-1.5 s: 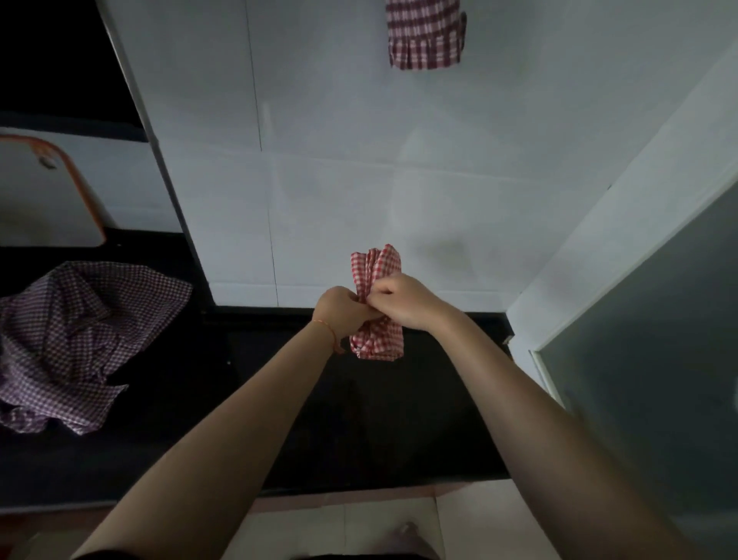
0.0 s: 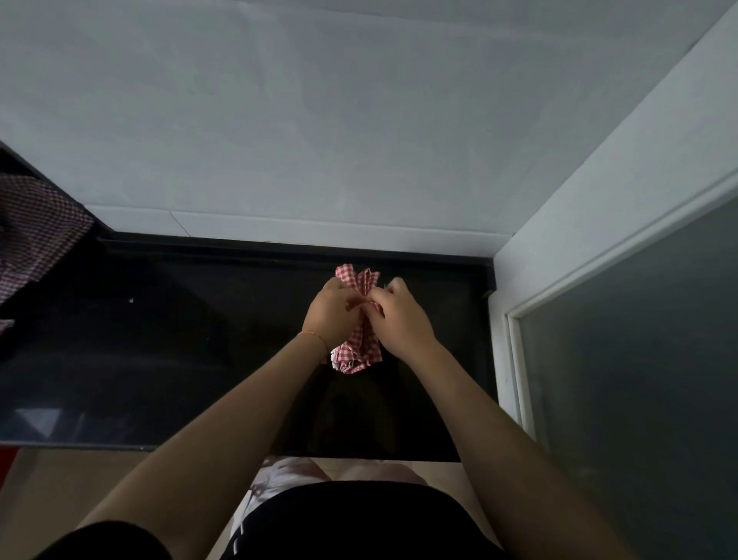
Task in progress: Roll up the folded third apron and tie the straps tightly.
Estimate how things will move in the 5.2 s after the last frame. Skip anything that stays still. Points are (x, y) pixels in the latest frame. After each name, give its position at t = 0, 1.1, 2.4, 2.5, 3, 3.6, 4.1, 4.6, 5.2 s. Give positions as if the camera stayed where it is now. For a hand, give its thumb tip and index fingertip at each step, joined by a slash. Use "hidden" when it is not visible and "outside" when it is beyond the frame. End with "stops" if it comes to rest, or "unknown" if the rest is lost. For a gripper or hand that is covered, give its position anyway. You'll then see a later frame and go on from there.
left hand: (358, 300)/(365, 300) (364, 297)/(360, 310) (337, 298)/(336, 301) (326, 305)/(328, 306) (346, 311)/(335, 324) (345, 315)/(345, 328) (336, 311)/(342, 321) (353, 297)/(355, 298) (351, 303)/(349, 317)
right hand: (365, 301)/(371, 307) (360, 305)/(363, 302) (364, 299)/(362, 304) (367, 306)/(363, 309) (363, 306)/(362, 315) (357, 305)/(358, 319) (367, 298)/(371, 310) (355, 302)/(355, 309) (365, 286)/(356, 279)

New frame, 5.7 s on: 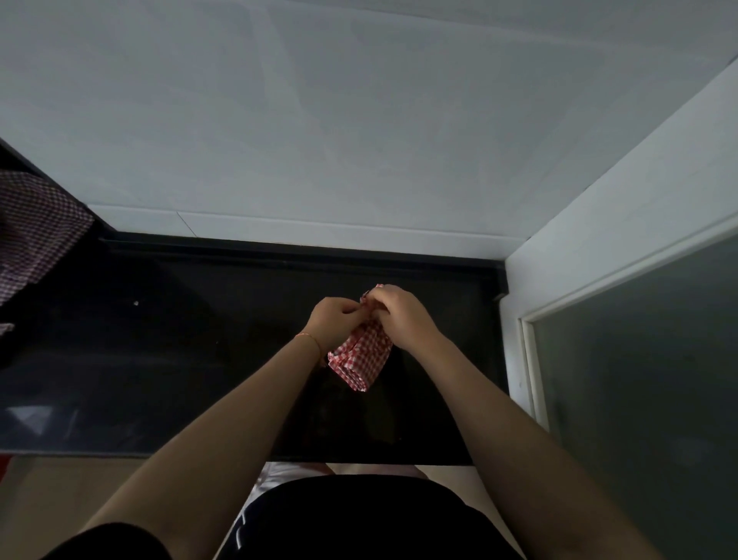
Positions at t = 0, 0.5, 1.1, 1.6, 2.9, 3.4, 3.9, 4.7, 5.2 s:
red gingham apron with lace trim: (367, 338) (368, 332) (379, 329) (381, 327) (372, 342) (373, 342) (377, 343) (380, 349) (375, 353)
left hand: (372, 306)/(370, 325) (377, 309)/(371, 302) (380, 307)/(375, 319) (376, 305)/(372, 316) (360, 323)/(353, 326) (375, 322)/(367, 321) (375, 317)/(371, 328) (383, 321)/(385, 323) (377, 320)/(381, 324)
right hand: (376, 305)/(366, 303) (376, 313)/(377, 309) (381, 307)/(378, 310) (384, 312)/(384, 299) (393, 320)/(393, 320) (386, 319)/(385, 316) (387, 326)/(385, 320) (388, 327)/(387, 317) (382, 324)/(383, 317)

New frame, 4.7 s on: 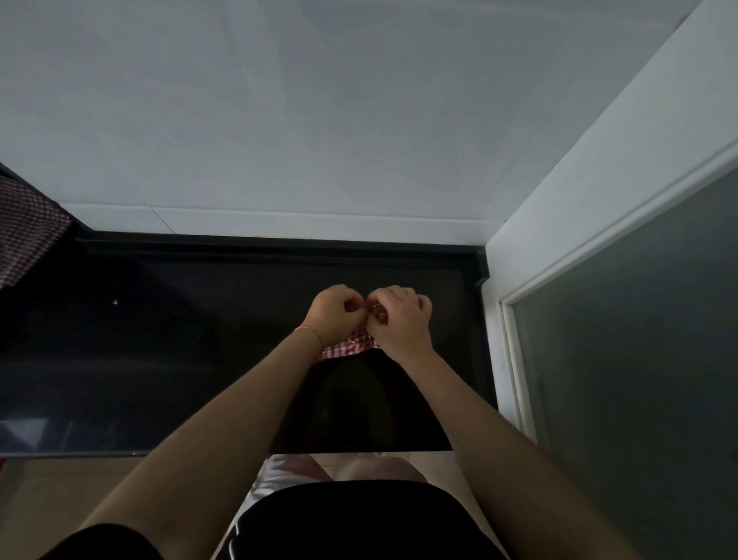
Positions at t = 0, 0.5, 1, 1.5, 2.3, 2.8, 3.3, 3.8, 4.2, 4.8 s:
red gingham apron with lace trim: (361, 336) (357, 343) (367, 341) (374, 338) (416, 162) hidden hidden hidden hidden hidden
left hand: (364, 308)/(365, 311) (357, 308)/(361, 312) (358, 318)/(358, 322) (359, 319)/(356, 322) (424, 164)/(395, 106) unknown
right hand: (368, 314)/(366, 304) (363, 311)/(363, 305) (370, 310)/(371, 309) (374, 304)/(374, 305) (402, 102)/(413, 114) unknown

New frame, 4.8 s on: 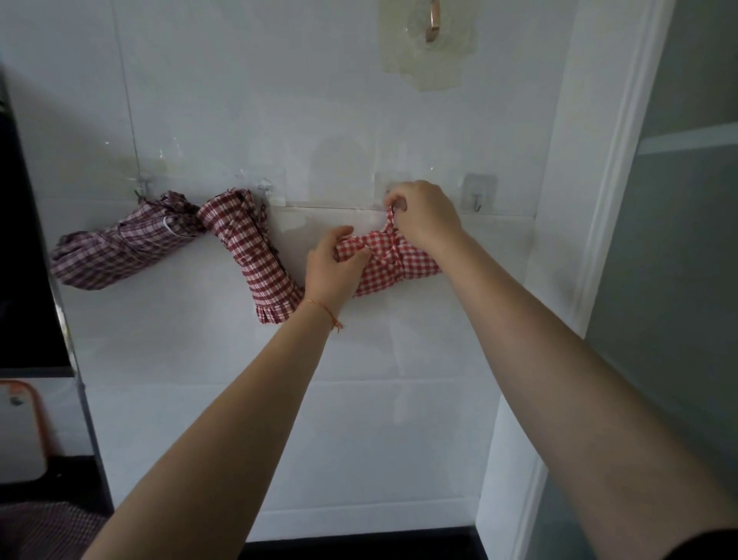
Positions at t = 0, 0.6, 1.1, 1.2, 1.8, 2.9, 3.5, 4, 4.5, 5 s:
red gingham apron with lace trim: (391, 256) outside outside outside (373, 552) (341, 438) (354, 379) (375, 264) (364, 253) (371, 221)
left hand: (368, 247)/(354, 227) (362, 452)/(357, 444) outside outside outside (338, 422)/(356, 420) (360, 362)/(367, 354) (388, 249)/(379, 241) (376, 261)/(359, 224) (382, 227)/(374, 196)
right hand: (403, 205)/(385, 202) (427, 401)/(425, 399) outside outside (385, 530)/(396, 523) (357, 425)/(363, 429) (379, 367)/(376, 350) (407, 262)/(403, 253) (394, 252)/(391, 252) (393, 217)/(389, 222)

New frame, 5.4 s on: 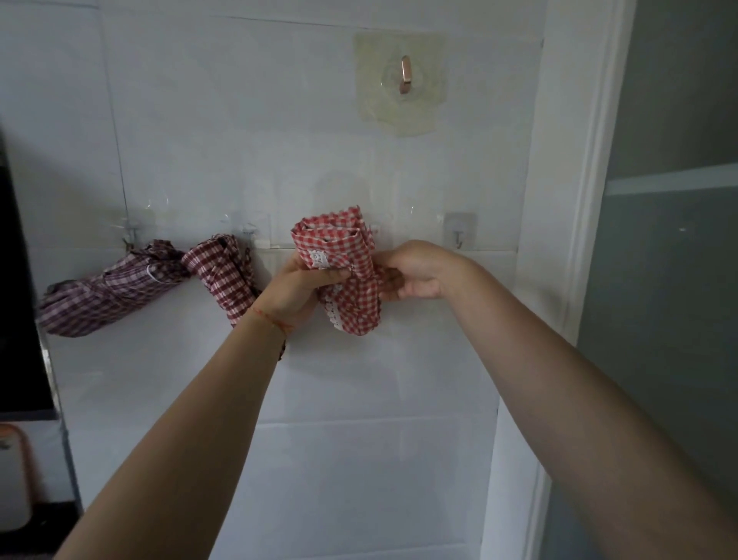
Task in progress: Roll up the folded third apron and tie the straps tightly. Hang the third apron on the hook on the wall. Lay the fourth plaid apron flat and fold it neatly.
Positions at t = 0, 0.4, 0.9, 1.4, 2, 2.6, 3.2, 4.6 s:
red gingham apron with lace trim: (344, 270) (352, 249) (359, 267) (366, 274) stops
left hand: (347, 279)/(352, 255) (358, 255)/(352, 231) (364, 259)/(345, 249) (345, 267)/(320, 242) (349, 473)/(358, 482) outside outside (215, 474)/(218, 466)
right hand: (363, 263)/(363, 272) (378, 230)/(380, 243) (384, 240)/(388, 245) (380, 278)/(390, 261) (374, 473)/(364, 484) outside outside (283, 426)/(280, 442)

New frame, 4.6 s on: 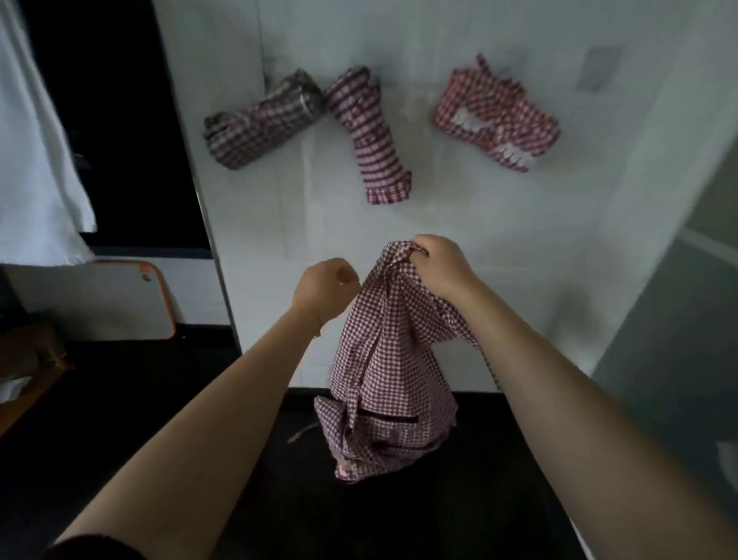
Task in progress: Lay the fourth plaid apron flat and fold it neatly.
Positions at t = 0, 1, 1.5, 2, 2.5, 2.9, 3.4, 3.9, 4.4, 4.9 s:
maroon small-check plaid apron: (389, 369) (384, 445) (385, 449) (418, 410) (380, 440) (389, 451) (388, 455) (359, 462) (400, 450) (388, 454)
left hand: (359, 285)/(358, 280) (361, 269)/(353, 280) (348, 293)/(342, 306) (317, 305)/(317, 310) (378, 473)/(385, 445) (357, 500)/(350, 501) (311, 458)/(301, 456) (360, 515)/(357, 464) (338, 472)/(333, 459) (364, 491)/(356, 460)
right hand: (414, 252)/(412, 263) (463, 265)/(457, 268) (468, 305)/(453, 308) (457, 285)/(458, 292) (389, 457)/(384, 459) (445, 506)/(447, 496) (431, 474)/(435, 483) (407, 472)/(402, 478) (455, 437)/(465, 414) (389, 494)/(393, 497)

